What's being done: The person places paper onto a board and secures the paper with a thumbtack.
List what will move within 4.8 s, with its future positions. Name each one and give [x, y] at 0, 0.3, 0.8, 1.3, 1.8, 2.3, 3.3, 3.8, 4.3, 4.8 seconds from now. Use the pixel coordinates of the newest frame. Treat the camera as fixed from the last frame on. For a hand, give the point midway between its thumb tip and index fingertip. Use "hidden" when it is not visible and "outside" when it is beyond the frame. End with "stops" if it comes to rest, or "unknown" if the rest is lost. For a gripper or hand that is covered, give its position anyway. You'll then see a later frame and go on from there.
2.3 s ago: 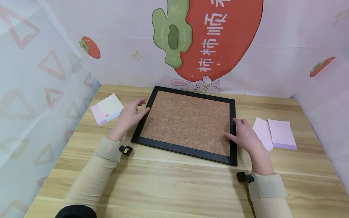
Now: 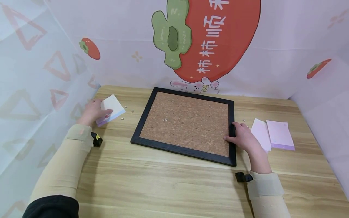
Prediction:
white note paper with blue border: [112, 108] [112, 108] [111, 107] [110, 105] [110, 104] [110, 101] [118, 95] [127, 95] [138, 96] [148, 98]
left hand: [103, 106] [103, 105] [101, 102] [98, 103] [98, 99] [98, 96] [105, 92] [116, 89] [127, 90] [138, 91]

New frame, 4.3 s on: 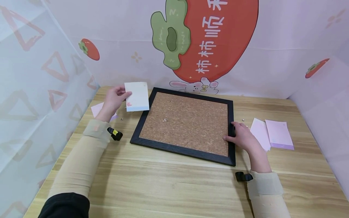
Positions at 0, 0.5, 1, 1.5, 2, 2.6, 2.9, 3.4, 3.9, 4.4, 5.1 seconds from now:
white note paper with blue border: [137, 96] [147, 98] [155, 101] [160, 102] [161, 102] [163, 104] stops
left hand: [127, 90] [138, 91] [146, 93] [151, 94] [153, 95] [155, 97] [155, 98] [154, 97] [155, 99] [157, 105] [157, 106]

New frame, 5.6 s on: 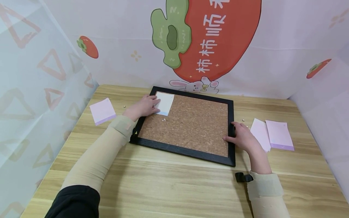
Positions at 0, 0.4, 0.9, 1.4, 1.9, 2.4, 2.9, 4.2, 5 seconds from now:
right hand: [226, 131] [226, 131] [226, 130] [227, 130] [248, 125] [248, 124] [246, 125] [245, 128] [245, 128]

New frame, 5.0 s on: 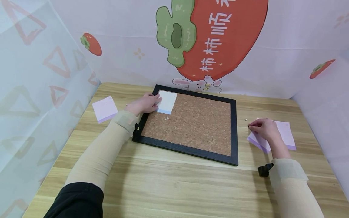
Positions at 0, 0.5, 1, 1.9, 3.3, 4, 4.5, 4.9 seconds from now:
small gold thumbtack: [249, 126] [249, 123] [245, 119] [240, 117] [235, 119] [231, 115] [221, 113] [211, 112]
right hand: [248, 128] [249, 124] [243, 120] [239, 118] [234, 120] [230, 116] [220, 114] [210, 112]

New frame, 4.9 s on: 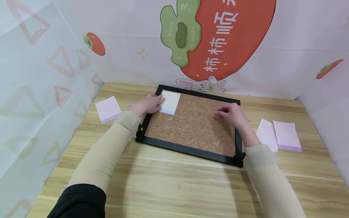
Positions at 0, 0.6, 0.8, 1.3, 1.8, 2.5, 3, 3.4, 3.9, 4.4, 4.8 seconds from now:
small gold thumbtack: [215, 113] [204, 110] [201, 109] [190, 106] [181, 103] [177, 98] [173, 97] [171, 96] stops
right hand: [214, 112] [203, 110] [199, 109] [188, 105] [178, 103] [175, 98] [171, 96] [169, 95] stops

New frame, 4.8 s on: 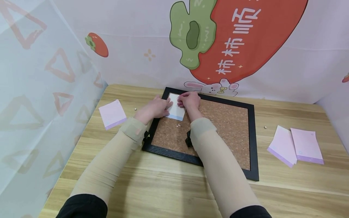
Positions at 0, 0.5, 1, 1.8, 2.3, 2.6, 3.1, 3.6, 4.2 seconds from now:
right hand: [177, 96] [177, 96] [177, 97] [177, 98] [179, 96] [183, 95] [189, 93] [198, 100] [216, 110]

